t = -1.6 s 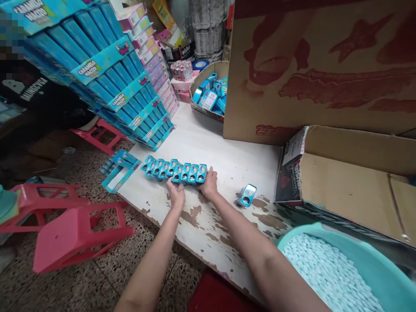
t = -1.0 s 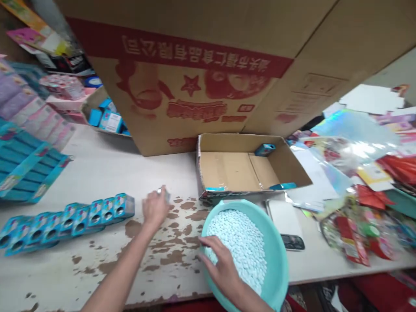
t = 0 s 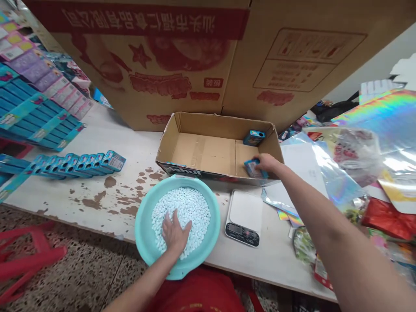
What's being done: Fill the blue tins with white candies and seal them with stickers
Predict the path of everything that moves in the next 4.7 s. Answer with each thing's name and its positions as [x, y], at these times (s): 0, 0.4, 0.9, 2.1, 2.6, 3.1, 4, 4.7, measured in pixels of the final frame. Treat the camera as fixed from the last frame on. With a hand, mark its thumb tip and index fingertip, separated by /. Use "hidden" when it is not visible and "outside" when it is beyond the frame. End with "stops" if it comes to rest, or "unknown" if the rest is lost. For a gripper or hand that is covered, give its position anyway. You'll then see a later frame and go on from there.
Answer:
blue tin: [255, 168] [254, 199] [205, 246] [183, 235] [185, 234] [190, 234] [201, 227] [185, 229]
left hand: [187, 221]/[176, 209] [207, 218]/[206, 206] [189, 218]/[188, 219] [175, 200]/[174, 203] [180, 200]/[178, 201] [186, 202]/[184, 216] [191, 232]/[189, 229] [170, 200]/[170, 207]
right hand: [255, 166]/[252, 161] [263, 190]/[256, 182] [214, 244]/[215, 228] [181, 236]/[188, 224] [182, 234]/[188, 222] [186, 233]/[190, 221] [196, 229]/[203, 219] [181, 235]/[186, 224]

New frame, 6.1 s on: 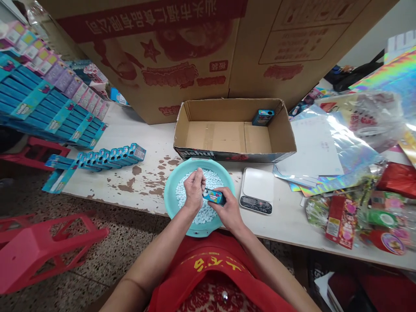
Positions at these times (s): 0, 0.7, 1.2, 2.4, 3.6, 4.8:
blue tin: [213, 196] [256, 184] [263, 183] stops
blue tin: [263, 117] [263, 117] [266, 114] [223, 194] [207, 197] [213, 199]
left hand: [203, 168]/[204, 181] [208, 150]/[209, 150] [265, 120]/[269, 113] [218, 207]/[217, 204] [196, 175]/[194, 176] [198, 176]/[200, 182]
right hand: [210, 201]/[213, 192] [254, 187]/[258, 182] [272, 200]/[282, 193] [218, 197]/[224, 187] [201, 202]/[204, 193] [210, 204]/[213, 195]

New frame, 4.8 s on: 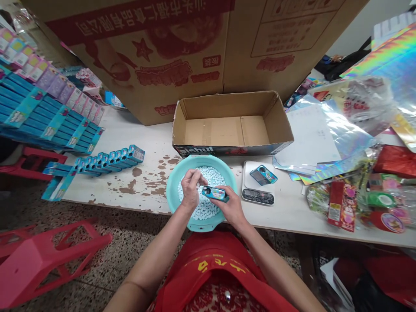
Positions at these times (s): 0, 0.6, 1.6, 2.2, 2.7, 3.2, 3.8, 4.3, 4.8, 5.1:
blue tin: [215, 193] [225, 190] [212, 191] [217, 189] [215, 191] [212, 190] [283, 218] [294, 220] stops
left hand: [199, 171]/[201, 177] [205, 201]/[205, 201] [201, 167]/[199, 170] [200, 163]/[198, 165] [194, 169]/[193, 180] [192, 162]/[195, 174] [257, 145]/[251, 159] [269, 146]/[264, 157] [270, 150]/[269, 160] [247, 140]/[245, 151]
right hand: [213, 198]/[215, 190] [221, 192]/[225, 184] [208, 194]/[209, 187] [213, 193]/[217, 183] [212, 193]/[215, 186] [211, 194]/[214, 185] [287, 217]/[291, 212] [303, 218]/[305, 217] unknown

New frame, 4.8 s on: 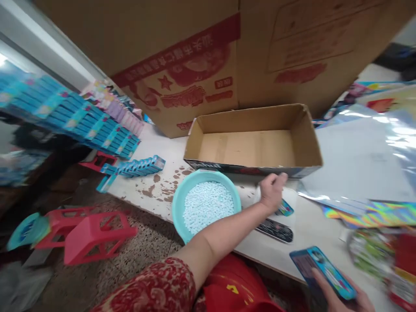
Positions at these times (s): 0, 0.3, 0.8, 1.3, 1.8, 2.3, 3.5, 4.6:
blue tin: [285, 208] [285, 208] [285, 208] [285, 208] [285, 208] [279, 200] [145, 177] [145, 177]
blue tin: [320, 270] [322, 269] [315, 253] [309, 252] [318, 256] [321, 230] [283, 199] [228, 206]
left hand: [282, 173]/[280, 185] [253, 160]/[251, 172] [216, 211]/[214, 211] [265, 194]/[271, 196] [266, 189]/[273, 191] [265, 199]/[278, 196] unknown

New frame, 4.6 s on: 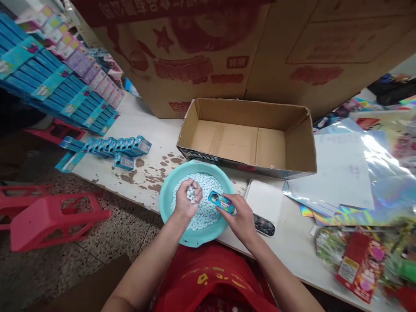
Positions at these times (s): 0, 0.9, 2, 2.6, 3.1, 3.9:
blue tin: [222, 203] [249, 209] [266, 202] [267, 204] [227, 206] [211, 208]
left hand: [194, 180]/[195, 187] [196, 190]/[195, 186] [206, 203]/[206, 199] [203, 212]/[201, 208] [188, 187]/[190, 195] [190, 192]/[189, 187]
right hand: [219, 206]/[222, 196] [246, 210]/[251, 201] [291, 236]/[295, 232] [266, 207]/[272, 202] [226, 213]/[229, 203] [209, 214]/[212, 205]

